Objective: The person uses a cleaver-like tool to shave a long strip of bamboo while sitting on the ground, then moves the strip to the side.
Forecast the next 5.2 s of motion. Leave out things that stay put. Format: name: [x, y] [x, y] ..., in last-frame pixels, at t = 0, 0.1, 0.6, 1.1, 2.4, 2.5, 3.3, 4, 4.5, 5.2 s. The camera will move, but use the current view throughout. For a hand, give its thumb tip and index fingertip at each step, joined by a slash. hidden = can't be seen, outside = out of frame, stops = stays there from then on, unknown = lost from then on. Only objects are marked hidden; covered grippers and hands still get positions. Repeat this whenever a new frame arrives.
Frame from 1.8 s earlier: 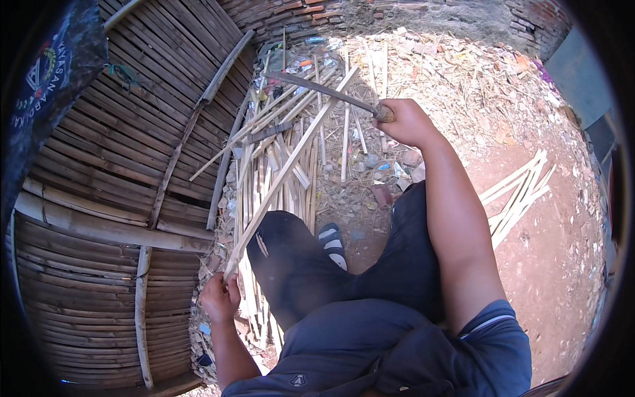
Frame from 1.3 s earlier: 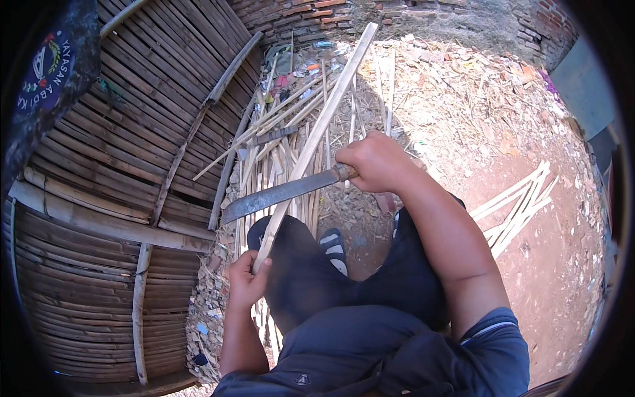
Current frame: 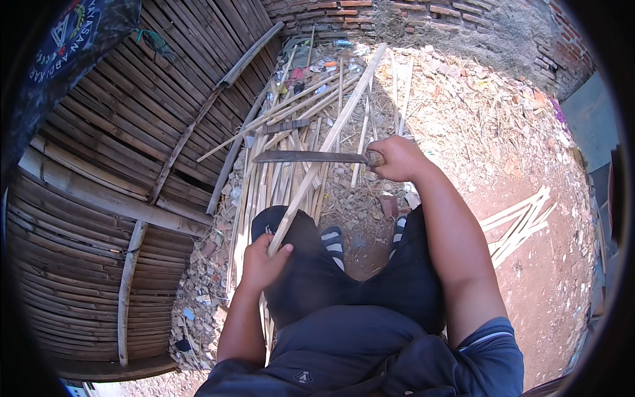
machete with wooden handle: [317, 157] [354, 107] [316, 158] [311, 201] [319, 160] [325, 137] [349, 110] [298, 163] [299, 190] [376, 88]
long bamboo strip: [326, 147] [329, 148] [332, 146] [333, 148] [333, 148] [330, 147] [332, 143] [316, 138] [317, 146] [331, 141]
right hand: [373, 169]/[372, 155] [386, 150]/[392, 140] [374, 170]/[372, 157] [371, 182]/[364, 169] [376, 170]/[375, 158] [381, 161]/[382, 149] [390, 149]/[394, 137] [358, 168]/[359, 150] [364, 178]/[354, 164] [403, 134]/[409, 127]

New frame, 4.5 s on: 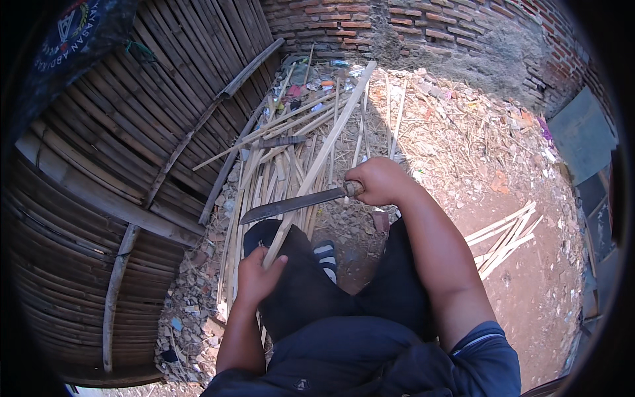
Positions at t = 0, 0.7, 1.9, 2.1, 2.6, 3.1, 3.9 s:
machete with wooden handle: [301, 201] [377, 108] [393, 107] [364, 129] [386, 115] [387, 117] [343, 165]
long bamboo strip: [319, 160] [333, 157] [338, 169] [338, 164] [339, 168] [339, 177] [334, 167]
right hand: [363, 192]/[354, 179] [400, 152]/[406, 146] [408, 151]/[413, 144] [399, 166]/[403, 155] [402, 161]/[407, 151] [407, 158]/[412, 151] [389, 190]/[390, 177]

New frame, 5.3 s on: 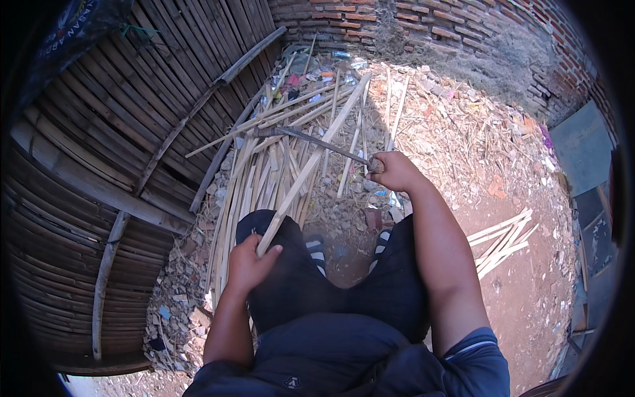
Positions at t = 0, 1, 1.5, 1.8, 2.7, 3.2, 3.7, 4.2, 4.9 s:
machete with wooden handle: [330, 147] [327, 159] [322, 168] [326, 166] [352, 129] [351, 122] [355, 115] [355, 114] [323, 162]
long bamboo strip: [314, 160] [316, 161] [320, 165] [326, 165] [320, 164] [319, 157] stops
right hand: [369, 180]/[373, 166] [370, 185]/[373, 171] [368, 189]/[368, 174] [370, 192]/[371, 175] [381, 170]/[386, 154] [385, 163]/[388, 148] [382, 160]/[388, 146] [379, 159]/[386, 148] [372, 182]/[371, 167]

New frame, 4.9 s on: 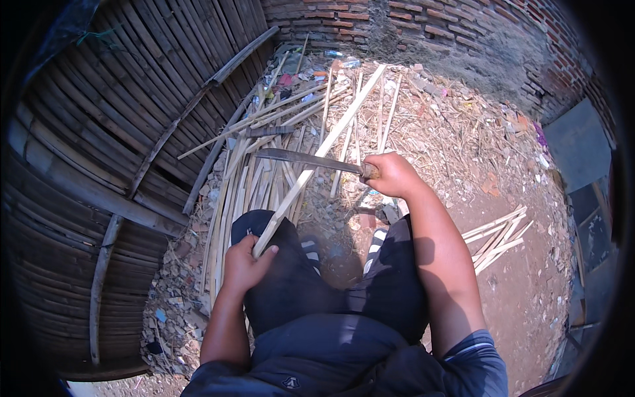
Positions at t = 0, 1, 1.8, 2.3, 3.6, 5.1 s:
machete with wooden handle: [317, 162] [333, 133] [332, 133] [308, 181] [336, 133] [351, 120]
right hand: [367, 182]/[366, 167] [370, 169]/[377, 159] [366, 169]/[373, 158] [361, 183]/[362, 170] [374, 169]/[376, 156] [374, 164]/[381, 153]

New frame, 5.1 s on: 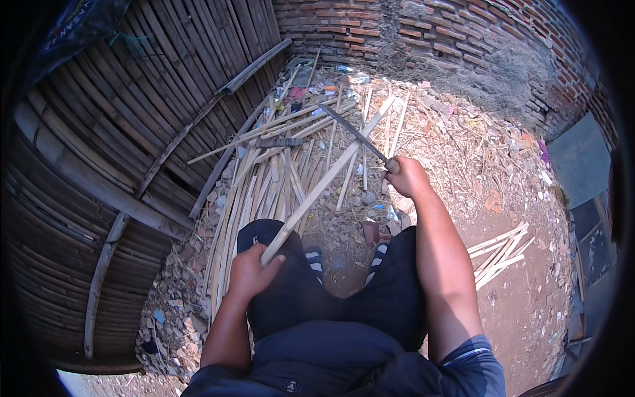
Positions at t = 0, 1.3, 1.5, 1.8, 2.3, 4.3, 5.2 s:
machete with wooden handle: [359, 136] [328, 181] [338, 155] [335, 161] [312, 195] [366, 133] [311, 206]
right hand: [381, 179]/[387, 169] [376, 198]/[378, 182] [380, 187]/[384, 173] [378, 195]/[381, 181] [364, 205]/[360, 189] [384, 176]/[389, 167] [363, 207]/[363, 195]

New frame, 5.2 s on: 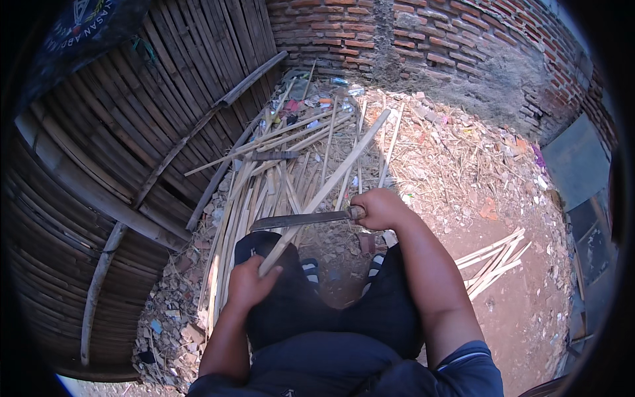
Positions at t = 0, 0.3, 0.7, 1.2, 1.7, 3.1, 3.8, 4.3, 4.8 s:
machete with wooden handle: [308, 218] [341, 160] [333, 163] [344, 161] [340, 166] [339, 163] [320, 187] [320, 193] [323, 197]
long bamboo strip: [324, 190] [326, 186] [318, 186] [320, 188] [319, 189] [320, 186] [323, 182] [333, 186] [346, 192]
left hand: [279, 270]/[266, 266] [280, 268]/[265, 265] [278, 269]/[265, 266] [279, 269]/[265, 266] [279, 269]/[266, 266] [279, 268]/[266, 266] [279, 268]/[267, 265] [275, 282]/[262, 280] [273, 291]/[261, 287]
right hand: [359, 219]/[358, 207] [372, 197]/[377, 186] [368, 196]/[373, 184] [372, 198]/[376, 186] [369, 204]/[372, 189] [370, 198]/[375, 186] [367, 207]/[369, 195] [374, 206]/[372, 194] [380, 197]/[378, 185]

